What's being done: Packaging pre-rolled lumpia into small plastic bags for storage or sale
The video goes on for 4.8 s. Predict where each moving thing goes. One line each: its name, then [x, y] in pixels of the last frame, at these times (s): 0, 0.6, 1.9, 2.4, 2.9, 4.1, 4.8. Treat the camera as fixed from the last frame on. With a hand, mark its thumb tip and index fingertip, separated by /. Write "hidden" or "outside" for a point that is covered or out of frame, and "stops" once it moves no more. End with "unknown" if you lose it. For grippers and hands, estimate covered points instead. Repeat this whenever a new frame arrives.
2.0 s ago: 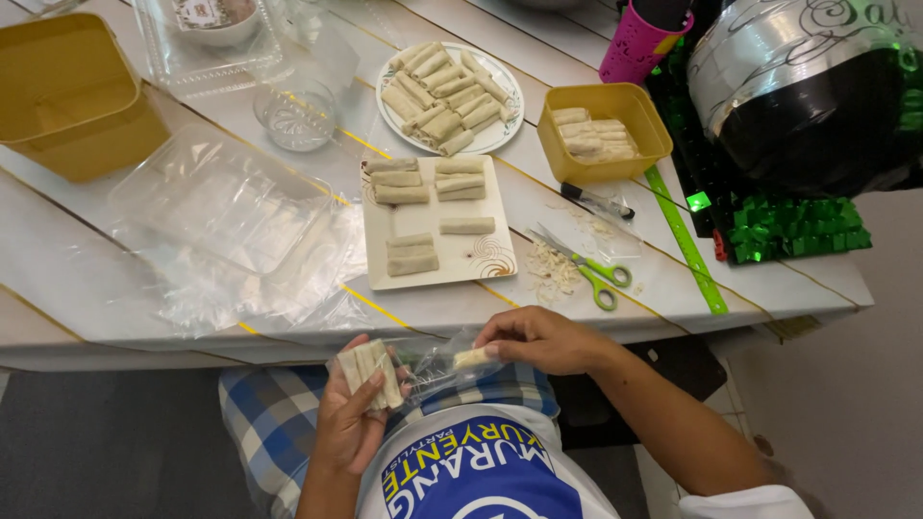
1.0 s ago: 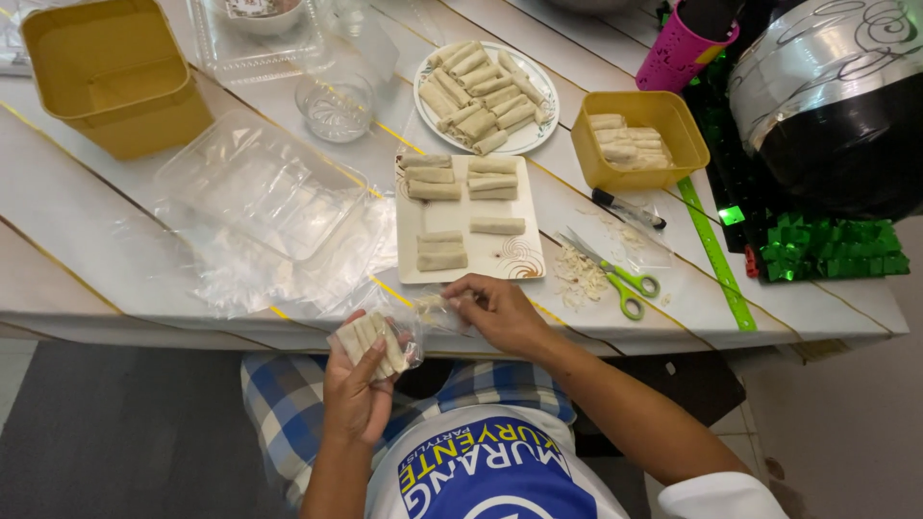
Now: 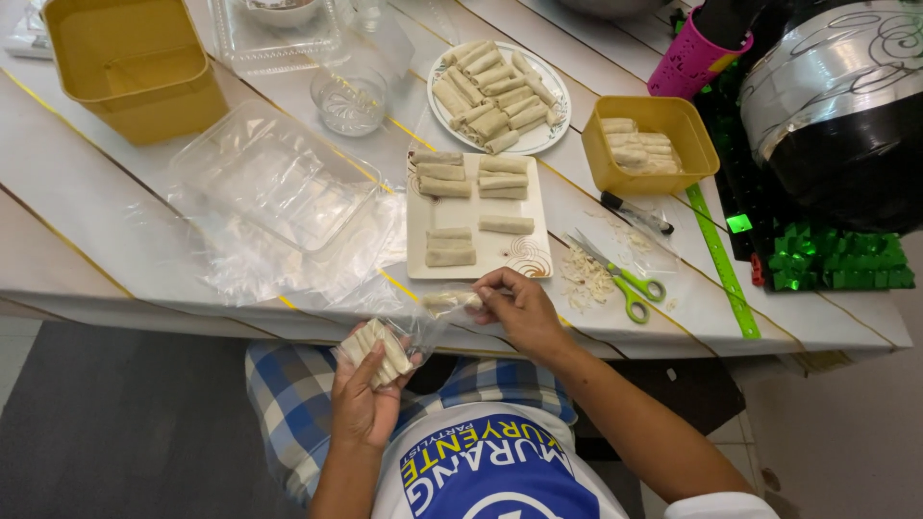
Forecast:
clear plastic bag of lumpia: [388, 346] [399, 345] [401, 349] [403, 349] [404, 350] [417, 346] [408, 347]
single lumpia roll: [451, 301] [462, 302] [465, 297] [463, 306] [460, 309] [471, 320] [443, 340]
left hand: [382, 346]/[367, 326] [391, 348]/[375, 326] [398, 353]/[386, 331] [400, 353]/[386, 332] [401, 353]/[388, 334] [407, 349]/[404, 319] [380, 347]/[391, 312]
right hand: [481, 290]/[475, 293] [488, 276]/[483, 278] [489, 316]/[496, 318] [489, 308]/[495, 310] [484, 305]/[491, 303] [501, 316]/[503, 315] [472, 332]/[462, 328]

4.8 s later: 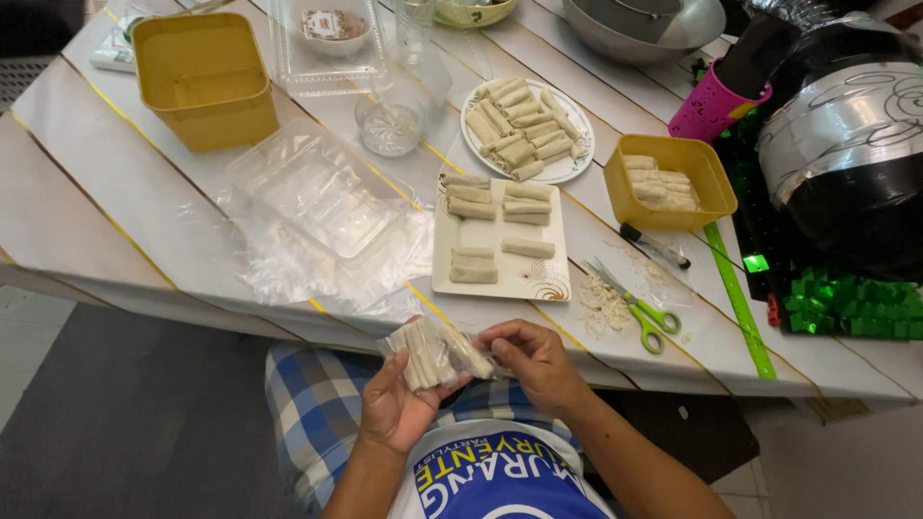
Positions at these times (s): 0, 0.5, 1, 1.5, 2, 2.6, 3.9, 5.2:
single lumpia roll: [466, 350] [467, 357] [496, 321] [495, 316] [486, 318] [475, 319] [465, 318] [461, 333]
left hand: [405, 353]/[416, 322] [414, 355]/[420, 322] [427, 358]/[417, 331] [427, 361]/[418, 332] [420, 361]/[421, 339] [415, 358]/[413, 336] [421, 359]/[417, 341] [396, 367]/[432, 336]
right hand: [494, 345]/[484, 340] [467, 338]/[470, 341] [499, 289]/[500, 295] [492, 273]/[498, 285] [489, 272]/[499, 286] [490, 286]/[497, 287] [500, 318]/[504, 326] [482, 341]/[489, 339]

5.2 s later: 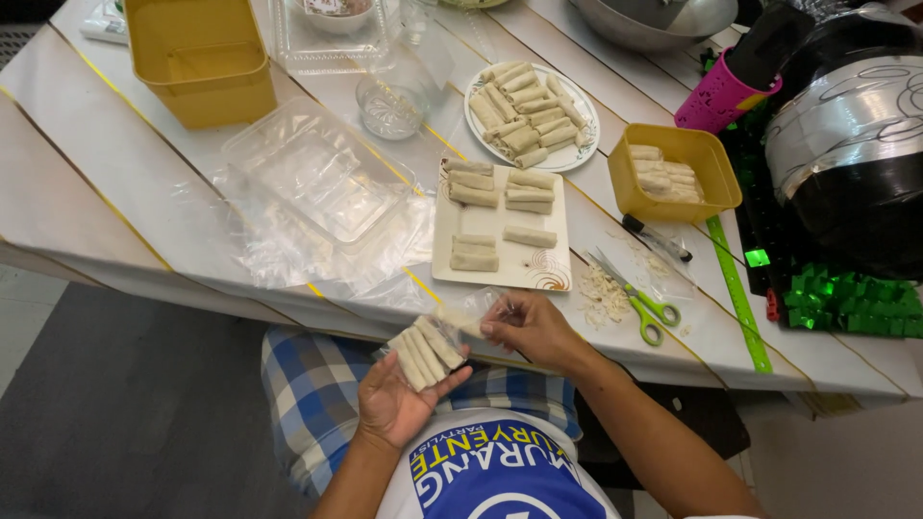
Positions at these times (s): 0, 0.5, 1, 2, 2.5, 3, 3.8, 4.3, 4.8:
clear plastic bag of lumpia: [433, 347] [425, 347] [422, 351] [425, 354] [424, 359] [428, 361] [430, 363] [424, 366] [432, 366]
single lumpia roll: [460, 321] [448, 325] [463, 333] [454, 334] [448, 345] [442, 348] [446, 348] [448, 345] [454, 341]
left hand: [394, 354]/[431, 324] [376, 353]/[418, 317] [376, 352]/[423, 326] [385, 352]/[425, 328] [373, 354]/[420, 324] [378, 351]/[438, 325] [374, 357]/[431, 332] [379, 351]/[429, 325] [399, 348]/[436, 334]
right hand: [482, 330]/[489, 328] [471, 344]/[469, 336] [478, 342]/[477, 343] [485, 340]/[483, 340] [487, 385]/[483, 387] [484, 392]/[461, 382] [482, 399]/[466, 354] [497, 382]/[496, 383] [514, 360]/[499, 353]

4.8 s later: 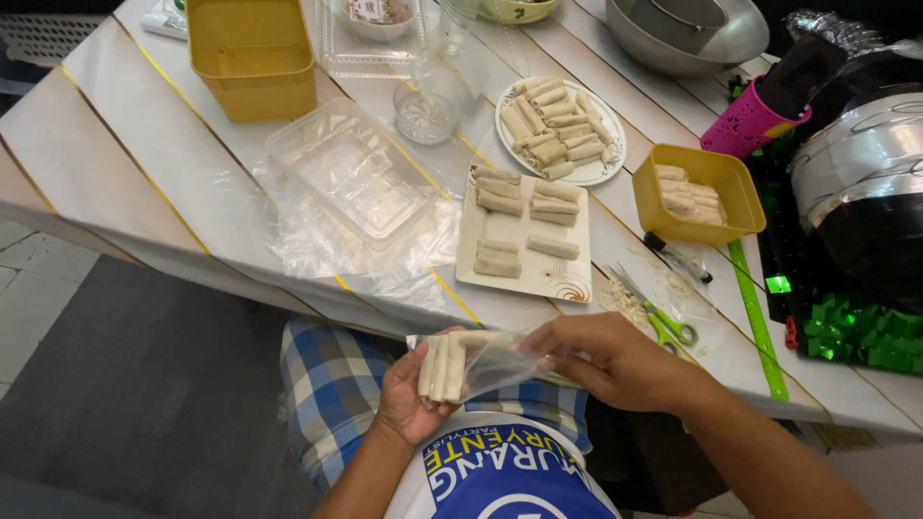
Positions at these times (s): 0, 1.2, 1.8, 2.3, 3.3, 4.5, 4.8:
single lumpia roll: [483, 340] [491, 348] [491, 349] [487, 361] [489, 348] [475, 340] [478, 346]
right hand: [545, 361]/[530, 354] [530, 382]/[567, 374] [538, 389]/[536, 375] [534, 401]/[504, 382] [527, 353]/[519, 346] [498, 345]/[499, 307] [536, 318]/[496, 357]

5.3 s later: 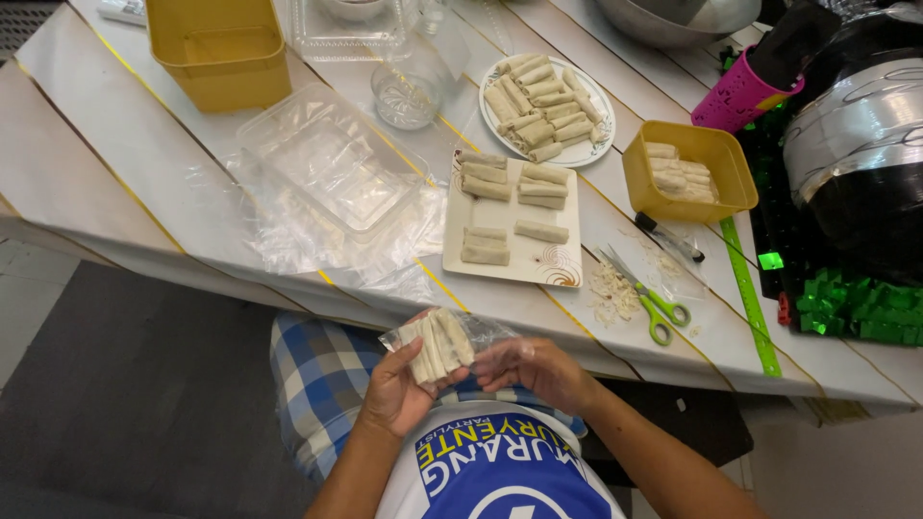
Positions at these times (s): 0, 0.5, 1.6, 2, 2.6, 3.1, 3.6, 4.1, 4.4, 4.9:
single lumpia roll: [456, 336] [454, 335] [447, 334] [449, 339] [463, 338] [468, 340] [471, 348] [476, 342] [473, 343] [472, 336]
left hand: [421, 342]/[433, 314] [413, 342]/[425, 314] [408, 340]/[424, 310] [400, 343]/[434, 315] [408, 345]/[433, 314] [425, 347]/[439, 318] [435, 352]/[439, 323] [441, 355]/[441, 321] [437, 349]/[439, 319] [434, 347]/[442, 321]
right hand: [519, 351]/[478, 359] [500, 391]/[481, 343] [480, 357]/[468, 351] [488, 358]/[469, 361] [504, 380]/[499, 381] [522, 374]/[500, 365] [513, 384]/[496, 383] [523, 384]/[511, 380] [520, 381]/[504, 382] [496, 394]/[480, 369]

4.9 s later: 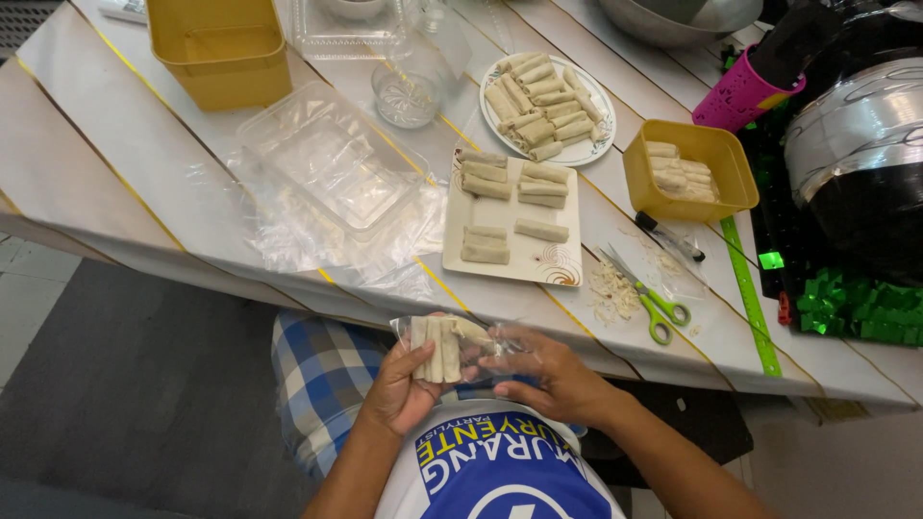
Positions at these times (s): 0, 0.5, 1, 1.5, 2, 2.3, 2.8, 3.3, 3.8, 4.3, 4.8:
clear plastic bag of lumpia: [450, 350] [451, 347] [446, 345] [450, 346] [454, 349] [455, 348] [457, 352] [463, 358] [468, 363] stops
single lumpia roll: [473, 333] [468, 328] [464, 332] [471, 330] [479, 332] [481, 334] [471, 348] [483, 357] [480, 365] [487, 364] [478, 368]
left hand: [435, 344]/[443, 318] [435, 343]/[441, 316] [420, 339]/[430, 311] [421, 338]/[431, 309] [431, 343]/[436, 313] [439, 346]/[438, 312] [441, 344]/[440, 312] [447, 351]/[450, 317] [451, 351]/[457, 321] stops
right hand: [497, 391]/[481, 366] [497, 371]/[481, 346] [527, 363]/[489, 354] [489, 367]/[492, 351] [499, 351]/[497, 334] [497, 355]/[497, 345] [496, 384]/[484, 371] [502, 372]/[496, 378] [531, 367]/[491, 391] [541, 383]/[501, 398] [524, 394]/[497, 396]

